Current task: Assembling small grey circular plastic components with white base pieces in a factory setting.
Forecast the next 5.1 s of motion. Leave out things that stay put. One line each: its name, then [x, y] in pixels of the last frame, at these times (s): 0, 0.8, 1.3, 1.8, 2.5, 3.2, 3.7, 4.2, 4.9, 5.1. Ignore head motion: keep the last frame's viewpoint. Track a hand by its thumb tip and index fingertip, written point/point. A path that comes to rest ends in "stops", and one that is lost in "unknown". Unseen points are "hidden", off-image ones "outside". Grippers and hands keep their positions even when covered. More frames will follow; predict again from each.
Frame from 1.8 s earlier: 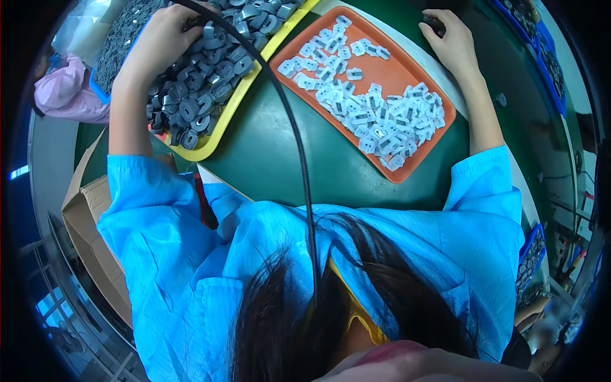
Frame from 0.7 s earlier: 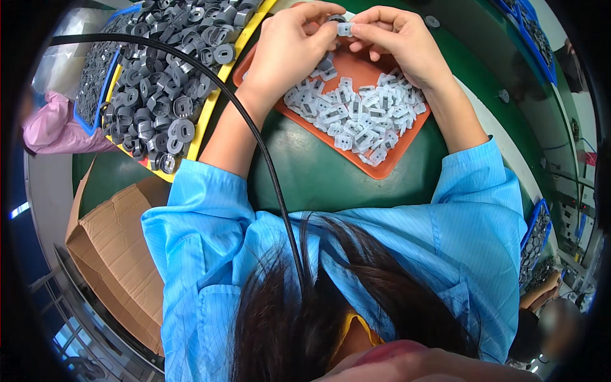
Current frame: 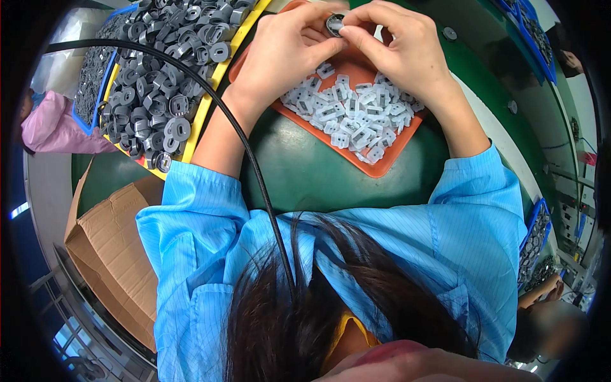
grey circular plastic component: [335, 25] [338, 28] [351, 45] [358, 26] hidden hidden hidden hidden [464, 53] [464, 53]
grey circular plastic component: hidden hidden hidden hidden [314, 24] [333, 23] [325, 14] [342, 19] [350, 37] [345, 36]
white plastic base piece: [339, 28] [347, 38] [353, 45] [358, 28] hidden hidden hidden hidden hidden hidden
white plastic base piece: hidden hidden hidden hidden hidden [343, 20] [351, 12] [350, 9] [351, 37] [348, 36]
left hand: [335, 40]/[334, 12] [343, 35]/[331, 19] [356, 57]/[345, 31] [360, 42]/[344, 11] [317, 42]/[324, 16] [340, 42]/[334, 11] [331, 26]/[331, 10] [309, 11]/[329, 10] [332, 25]/[343, 29] [338, 22]/[339, 29]
right hand: [341, 32]/[345, 24] [339, 29]/[335, 27] [351, 46]/[343, 40] [359, 28]/[353, 11] [372, 28]/[370, 18] [347, 24]/[345, 22] [356, 12]/[353, 11] [356, 9]/[352, 9] [348, 34]/[345, 35] [351, 37]/[346, 33]

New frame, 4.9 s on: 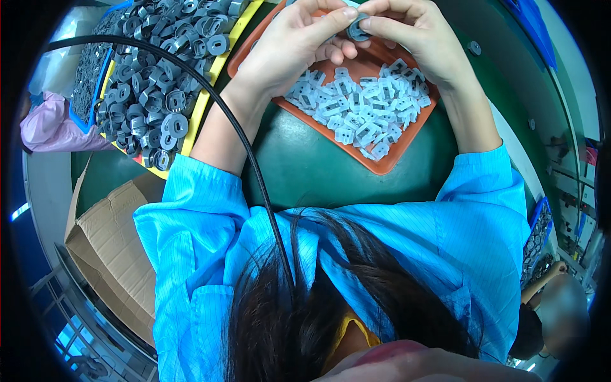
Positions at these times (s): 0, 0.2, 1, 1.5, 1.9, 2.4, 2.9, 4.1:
grey circular plastic component: [358, 29] [353, 27] outside [499, 82] stops
grey circular plastic component: hidden hidden [301, 3] [306, 4] [323, 1] [338, 7] outside [343, 13]
white plastic base piece: hidden hidden hidden [331, 21] [348, 28] [342, 4] [337, 1] [345, 15]
left hand: [338, 16]/[349, 21] [344, 14]/[346, 21] [323, 11]/outside [326, 18]/outside outside [317, 1]/outside [319, 16]/outside [342, 30]/[335, 5]
right hand: [355, 25]/[352, 27] [358, 29]/[353, 25] outside [339, 26]/[340, 19] [352, 24]/[351, 22] outside [348, 9]/[349, 6] [347, 12]/[340, 11]

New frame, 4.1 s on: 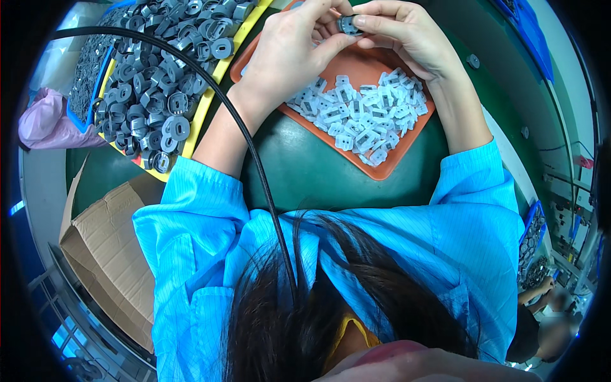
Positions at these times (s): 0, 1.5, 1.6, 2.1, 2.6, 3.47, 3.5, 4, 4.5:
grey circular plastic component: [349, 26] [359, 24] [351, 24] [397, 0] [439, 27] stops
grey circular plastic component: hidden hidden hidden hidden [314, 10] [337, 18] [339, 19] [346, 33] [349, 20]
grey circular plastic component: hidden hidden hidden hidden [295, 25] [321, 40] [322, 40] [308, 27] [315, 20]
white plastic base piece: hidden hidden hidden hidden [320, 52] [337, 17] [339, 18] [346, 33] [348, 20]
left hand: [345, 41]/[340, 16] [353, 42]/[354, 6] [345, 36]/[347, 4] [313, 20]/[313, 7] outside [311, 12]/[328, 9] [313, 13]/[328, 10] [328, 21]/[333, 20] [334, 19]/[334, 20]
right hand: [351, 23]/[344, 21] [363, 16]/[357, 4] [359, 15]/[360, 8] [386, 3]/outside [325, 57]/[328, 49] [338, 17]/[345, 16] [338, 15]/[342, 17] [345, 32]/[341, 28] [351, 14]/[344, 12]

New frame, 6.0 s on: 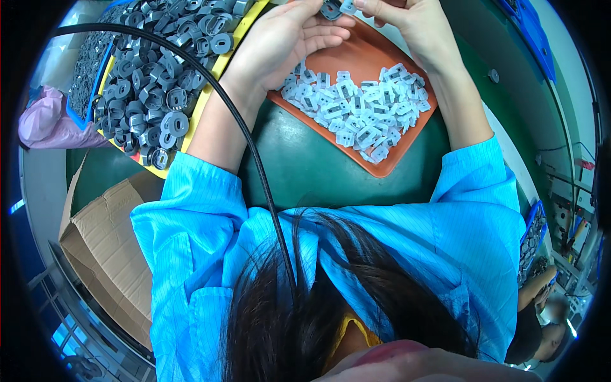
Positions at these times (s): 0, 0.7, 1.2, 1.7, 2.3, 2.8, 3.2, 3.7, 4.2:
grey circular plastic component: hidden [431, 17] [442, 28] [452, 34] [478, 55] stops
grey circular plastic component: [331, 9] [336, 24] [342, 28] [352, 15] [339, 16] [343, 18] [350, 17] [368, 26] [365, 6]
white plastic base piece: [348, 7] hidden hidden [350, 13] [338, 15] [342, 19] [352, 18] [369, 26] hidden
left hand: outside/[335, 6] [329, 14]/[344, 10] [335, 22]/[351, 19] [318, 7]/[342, 4] [320, 18]/[337, 1] [326, 28]/outside [342, 28]/[349, 0] [359, 37]/[353, 13] [345, 27]/[340, 1]
right hand: [352, 3]/[351, 2] [347, 12]/[346, 14] [440, 37]/[446, 31] [425, 22]/[427, 18] [345, 16]/[353, 17] [348, 18]/[345, 11] [359, 9]/[350, 6] [373, 20]/[363, 17] [372, 3]/outside

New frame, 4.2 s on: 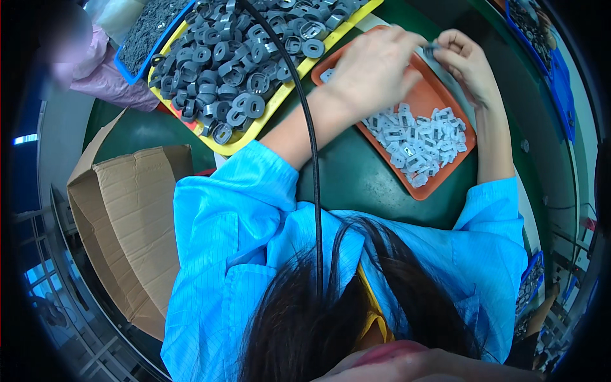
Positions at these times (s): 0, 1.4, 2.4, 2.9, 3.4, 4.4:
grey circular plastic component: [432, 51] hidden [507, 107] stops
grey circular plastic component: hidden [411, 52] [425, 53] [447, 36] [455, 48] hidden
grey circular plastic component: hidden hidden [406, 86] [403, 98] [383, 23] [410, 43]
grey circular plastic component: hidden hidden hidden [385, 88] [369, 36] [394, 61]
white plastic base piece: hidden hidden hidden hidden [394, 70] [408, 42]
left hand: [415, 66]/[417, 43] [409, 67]/[404, 41] [417, 74]/[420, 45] [393, 100]/[407, 81] [371, 13]/[386, 13] [389, 39]/[403, 39]
right hand: [437, 49]/[437, 42] [412, 55]/[414, 54] [422, 53]/[414, 40] [444, 35]/[444, 28] [395, 74]/[395, 63] [415, 47]/[416, 50]

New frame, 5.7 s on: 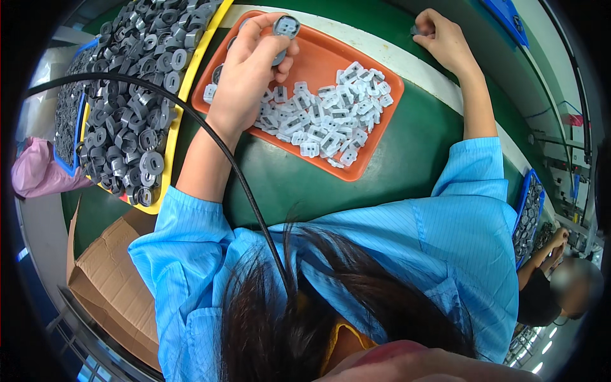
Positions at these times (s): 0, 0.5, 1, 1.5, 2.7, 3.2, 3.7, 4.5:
grey circular plastic component: [286, 27] [291, 27] [297, 34] [307, 35] outside hidden hidden hidden
grey circular plastic component: [279, 55] [278, 43] [274, 47] [278, 57] [260, 22] [274, 28] [279, 29] [301, 24]
white plastic base piece: hidden hidden hidden hidden [285, 58] [286, 23] [281, 28] [301, 24]
left hand: [281, 39]/[290, 25] [293, 48]/[283, 13] [287, 49]/[285, 20] [280, 41]/[300, 34] [263, 40]/[258, 12] [286, 38]/[265, 27] [286, 40]/[262, 29] [301, 39]/[277, 23]
right hand: [414, 37]/[420, 26] [292, 23]/[288, 22] [299, 42]/[291, 34] [310, 33]/[298, 17] [285, 60]/[277, 58] [293, 17]/[294, 27] [286, 29]/[290, 35] [306, 26]/[300, 12]

